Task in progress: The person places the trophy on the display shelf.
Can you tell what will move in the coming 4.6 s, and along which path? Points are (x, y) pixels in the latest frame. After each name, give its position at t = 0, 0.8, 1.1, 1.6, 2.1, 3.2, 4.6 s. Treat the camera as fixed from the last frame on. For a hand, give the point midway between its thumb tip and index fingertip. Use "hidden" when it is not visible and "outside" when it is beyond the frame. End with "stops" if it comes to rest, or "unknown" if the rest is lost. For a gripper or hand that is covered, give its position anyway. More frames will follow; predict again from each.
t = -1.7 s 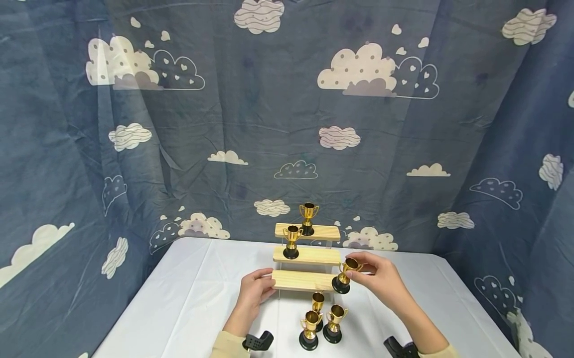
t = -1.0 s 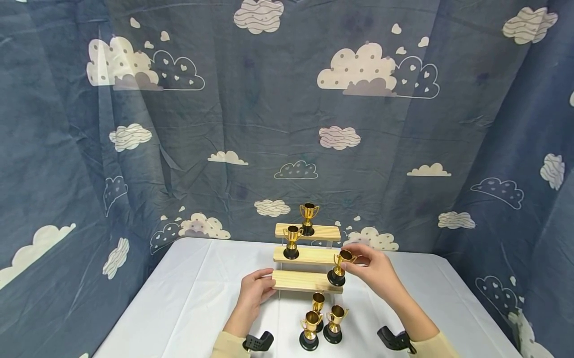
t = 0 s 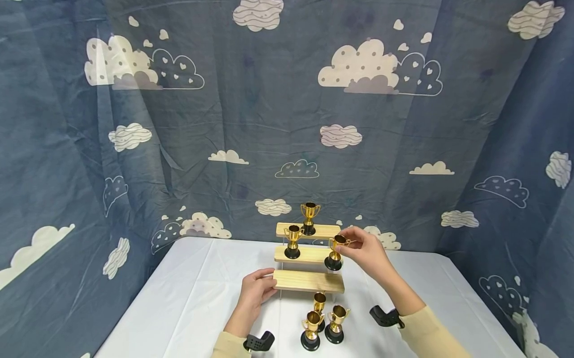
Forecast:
small gold trophy with black base: (336, 253) (334, 248) (333, 247) (332, 245) (331, 245) stops
right hand: (344, 241) (340, 236) (339, 234) stops

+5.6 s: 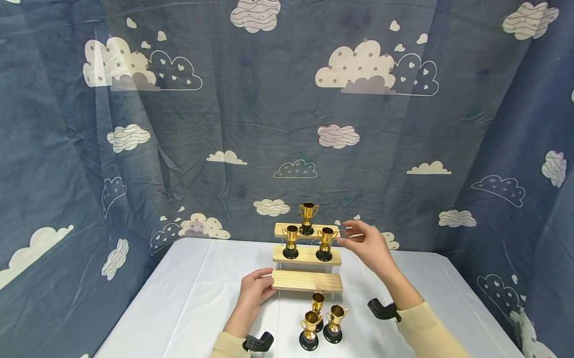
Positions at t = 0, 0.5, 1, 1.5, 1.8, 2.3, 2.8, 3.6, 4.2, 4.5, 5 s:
right hand: (348, 231) (351, 237) (352, 249) (352, 262) (350, 269) (346, 285) (343, 296) (342, 308) stops

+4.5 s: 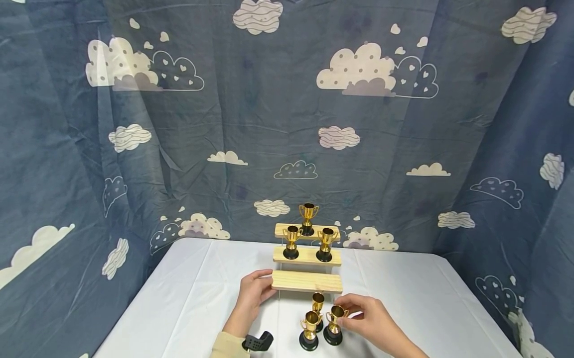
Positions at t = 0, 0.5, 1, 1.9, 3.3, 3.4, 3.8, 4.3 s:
small gold trophy with black base: (335, 325) (337, 324) (340, 320) (346, 315) (350, 293) (349, 292) (346, 286) (341, 282)
right hand: (342, 309) (343, 308) (347, 305) (354, 299) (359, 279) (359, 278) (356, 273) (351, 268)

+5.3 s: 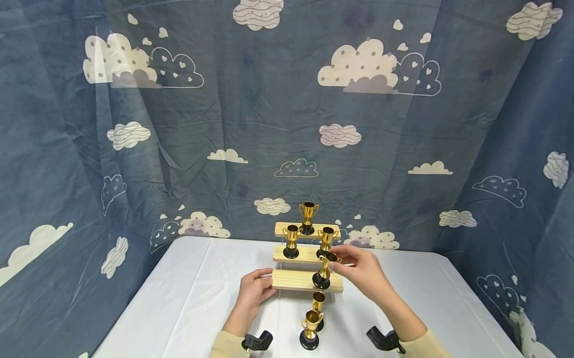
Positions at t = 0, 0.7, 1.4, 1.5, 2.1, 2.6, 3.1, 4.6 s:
small gold trophy with black base: (326, 271) (312, 268) (301, 268) (300, 267) (291, 269) (289, 269) stops
right hand: (336, 257) (322, 255) (310, 254) (308, 254) (299, 256) (296, 255) stops

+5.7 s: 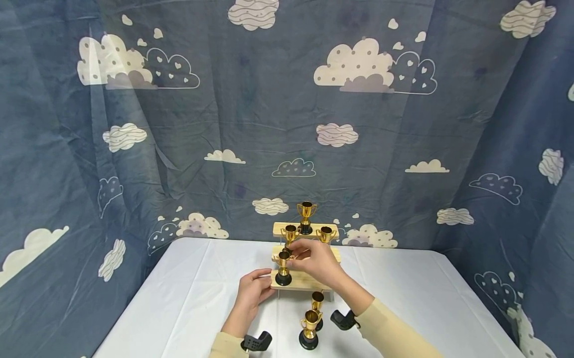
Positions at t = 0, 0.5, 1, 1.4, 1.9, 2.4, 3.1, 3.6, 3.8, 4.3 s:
right hand: (296, 255) (302, 256) (307, 258) (312, 261) (317, 268) (322, 277) (324, 288) (323, 295) stops

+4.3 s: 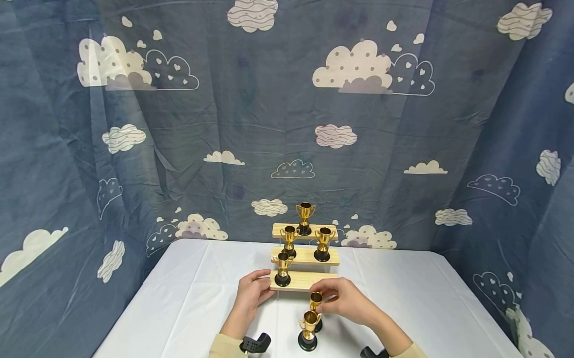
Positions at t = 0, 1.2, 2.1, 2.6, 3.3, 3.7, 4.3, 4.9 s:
small gold trophy with black base: (316, 308) (319, 309) (321, 307) (321, 305) (321, 301) (320, 297) (317, 291) (314, 284)
right hand: (322, 299) (324, 297) (325, 293) (325, 292) (326, 286) (325, 282) (323, 277) (321, 271)

